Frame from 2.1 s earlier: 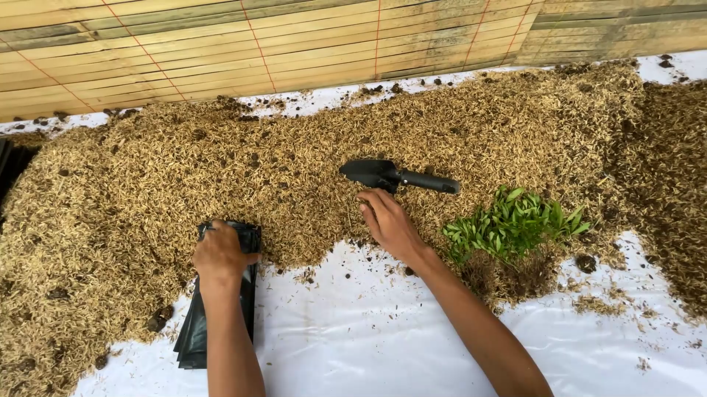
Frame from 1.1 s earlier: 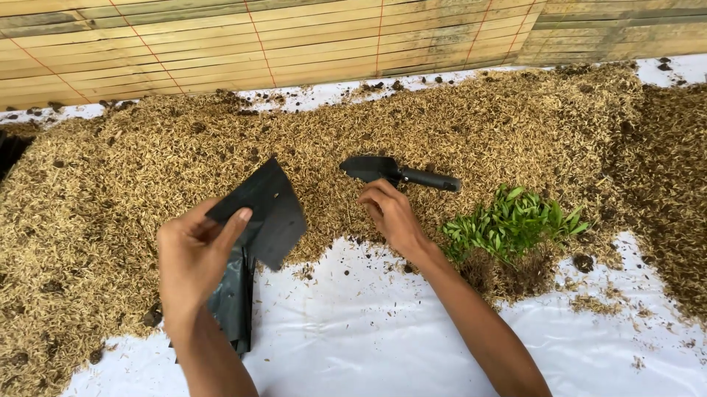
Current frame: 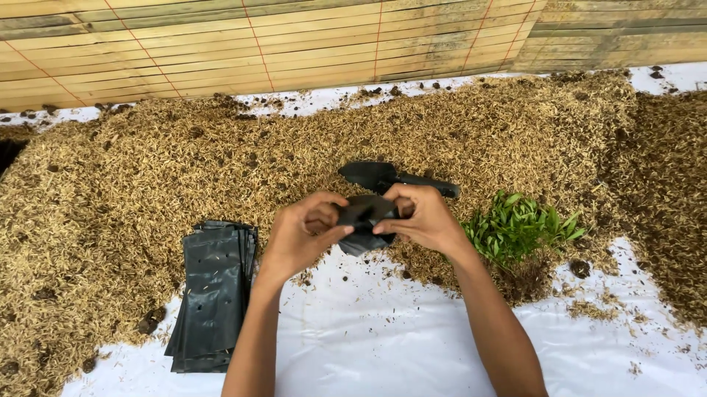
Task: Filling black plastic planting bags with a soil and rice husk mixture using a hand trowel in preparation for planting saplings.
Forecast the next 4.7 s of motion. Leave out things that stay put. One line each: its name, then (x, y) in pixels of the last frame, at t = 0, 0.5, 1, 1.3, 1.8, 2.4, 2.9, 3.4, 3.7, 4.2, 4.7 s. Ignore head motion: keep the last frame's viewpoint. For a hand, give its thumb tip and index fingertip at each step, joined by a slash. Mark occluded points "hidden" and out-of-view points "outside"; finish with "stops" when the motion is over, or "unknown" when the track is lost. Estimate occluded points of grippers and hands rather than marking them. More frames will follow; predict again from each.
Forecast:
black plastic planting bag: (366, 224) (365, 229) (351, 227) (364, 238) (356, 251) (338, 265) (332, 257) (306, 275) (320, 284) (328, 260) (343, 258)
black hand trowel: (394, 179) (394, 179) (394, 179) (394, 179) (394, 179) (393, 178) (419, 199) (459, 304) (431, 271) (381, 230) (399, 226)
left hand: (346, 233)/(347, 204) (354, 221)/(354, 208) (332, 219)/(347, 226) (348, 242)/(358, 209) (317, 246)/(334, 222) (302, 243)/(308, 240) (303, 239)/(302, 231) (261, 243)/(286, 231) (298, 252)/(299, 248) (297, 253)/(298, 246) (310, 261)/(324, 247)
right hand: (373, 234)/(377, 216) (394, 220)/(386, 201) (384, 252)/(352, 242) (388, 253)/(365, 245) (367, 274)/(350, 276) (425, 204)/(406, 178) (439, 217)/(429, 192) (498, 347)/(461, 305) (455, 295)/(428, 265) (399, 248)/(376, 230) (417, 234)/(412, 224)

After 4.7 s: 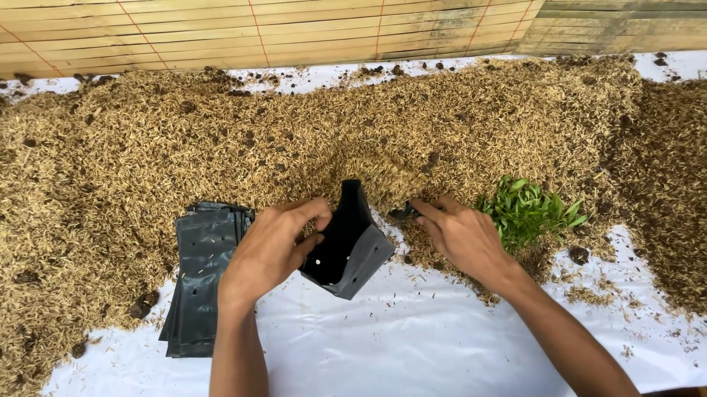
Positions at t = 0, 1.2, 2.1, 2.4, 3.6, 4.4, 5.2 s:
black plastic planting bag: (349, 243) (355, 240) (358, 236) (368, 243) (358, 255) (343, 251) (345, 247)
black hand trowel: (404, 211) (440, 238) (468, 207) (451, 156) (384, 243) (369, 255) (381, 247)
left hand: (314, 245)/(330, 231) (327, 235)/(349, 203) (341, 241)/(343, 218) (350, 232)/(360, 221) (321, 252)/(345, 240) (309, 255)/(344, 224) (308, 254)/(320, 220)
right hand: (423, 218)/(418, 208) (468, 237)/(439, 225) (494, 230)/(489, 160) (456, 195)/(439, 182) (382, 249)/(369, 238) (363, 261)/(359, 245) (382, 251)/(373, 243)

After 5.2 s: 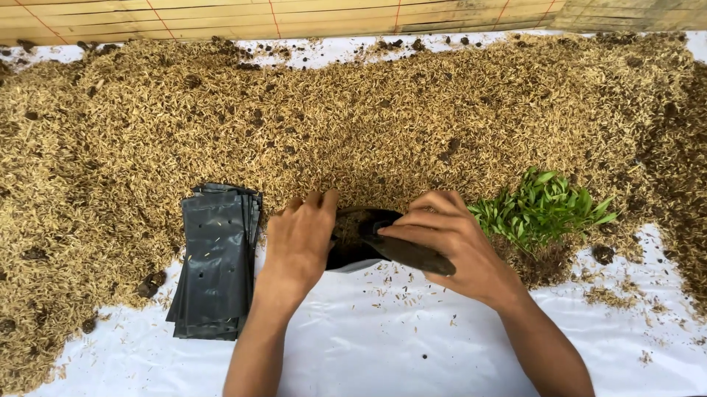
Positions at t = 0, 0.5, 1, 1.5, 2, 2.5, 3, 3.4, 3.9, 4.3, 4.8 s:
black plastic planting bag: (356, 239) (369, 231) (373, 225) (378, 227) (365, 241) (360, 236) (363, 232) (360, 231) (369, 230) stops
black hand trowel: (395, 245) (407, 219) (399, 211) (417, 203) (410, 222) (378, 245) (388, 229) (374, 239) (387, 235) (398, 219) (419, 217)
left hand: (317, 244)/(330, 208) (322, 224)/(341, 199) (330, 215)/(350, 194) (329, 214)/(354, 193) (321, 249)/(328, 206) (303, 246)/(321, 213) (318, 223)/(328, 208) (306, 229)/(323, 204) (333, 209)/(348, 185) (355, 193)/(354, 187) (362, 282)/(351, 244)
right hand: (397, 248)/(386, 239) (419, 229)/(398, 215) (400, 213)/(391, 204) (420, 207)/(423, 198) (397, 225)/(394, 216) (377, 243)/(365, 234) (381, 228)/(376, 222) (369, 235)/(358, 229) (385, 237)/(377, 231) (398, 220)/(389, 212) (408, 218)/(406, 199)

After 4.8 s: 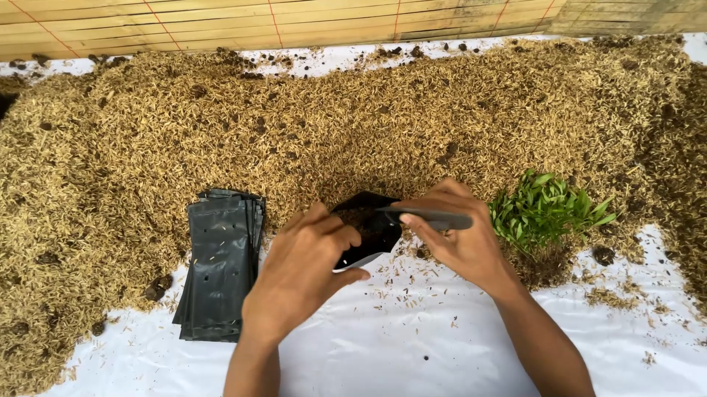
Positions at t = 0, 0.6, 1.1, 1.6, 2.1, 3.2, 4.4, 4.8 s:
black plastic planting bag: (368, 229) (368, 219) (353, 205) (372, 224) (364, 227) (361, 228) (357, 232) (351, 231)
black hand trowel: (418, 218) (481, 183) (449, 266) (489, 297) (443, 244) (439, 208) (428, 191) (399, 150)
left hand: (363, 282)/(352, 245) (351, 244)/(360, 233) (359, 243)/(368, 231) (354, 278)/(362, 248) (335, 233)/(333, 223) (331, 228)/(335, 205) (321, 237)/(335, 210) (315, 232)/(332, 196)
right hand: (406, 220)/(405, 201) (492, 176)/(492, 164) (444, 293)/(446, 248) (510, 328)/(480, 289) (454, 267)/(430, 236) (461, 222)/(440, 200) (461, 209)/(441, 173) (396, 176)/(406, 139)

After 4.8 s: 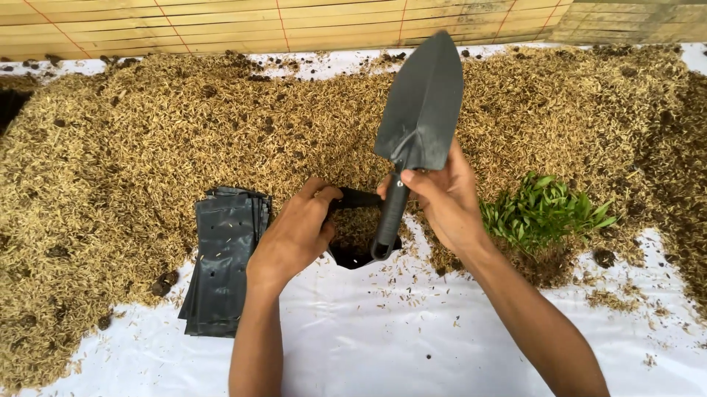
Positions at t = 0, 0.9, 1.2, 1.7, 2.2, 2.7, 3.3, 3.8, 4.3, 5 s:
black hand trowel: (407, 149) (373, 231) (369, 234) (374, 228) (363, 231) (373, 223) (375, 228) (372, 244) (380, 239) (355, 245)
left hand: (321, 229)/(338, 194) (324, 239)/(339, 195) (323, 241)/(338, 197) (325, 243)/(343, 192) (319, 231)/(343, 191) (343, 211)/(348, 194) (323, 220)/(343, 197) (315, 224)/(343, 192) (312, 223)/(340, 197) (314, 233)/(340, 199)
right hand: (403, 174)/(413, 138) (368, 243)/(363, 234) (366, 239)/(365, 231) (369, 231)/(366, 223) (360, 227)/(353, 219) (379, 220)/(369, 212) (374, 228)/(367, 222) (373, 247)/(363, 239) (385, 246)/(374, 237) (359, 244)/(346, 236)

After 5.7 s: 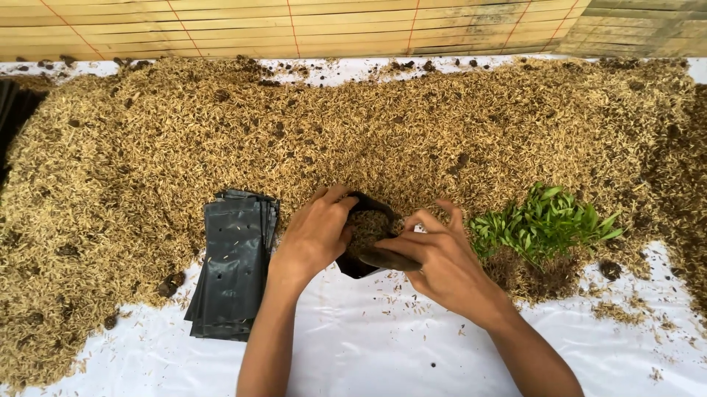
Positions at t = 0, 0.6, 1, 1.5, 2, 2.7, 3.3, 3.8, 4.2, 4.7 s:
black plastic planting bag: (366, 234) (367, 240) (366, 243) (361, 242) (366, 246) (373, 249) (369, 243) (380, 231) (358, 222) (355, 210)
black hand trowel: (381, 256) (454, 217) (463, 262) (429, 233) (415, 212) (465, 224) (432, 247) (491, 229) (488, 282) (414, 259)
left hand: (345, 230)/(354, 204) (349, 230)/(353, 209) (322, 223)/(352, 208) (331, 222)/(341, 214) (347, 229)/(354, 209) (391, 220)/(389, 214) (354, 228)/(352, 204) (377, 267)/(355, 254) (355, 250)/(365, 258) (368, 206)/(364, 212)
right hand: (397, 261)/(381, 248) (458, 216)/(464, 200) (486, 287)/(463, 251) (448, 256)/(428, 241) (426, 227)/(413, 213) (492, 244)/(469, 217) (484, 241)/(449, 244) (531, 247)/(495, 218) (506, 297)/(482, 272) (430, 270)/(416, 261)

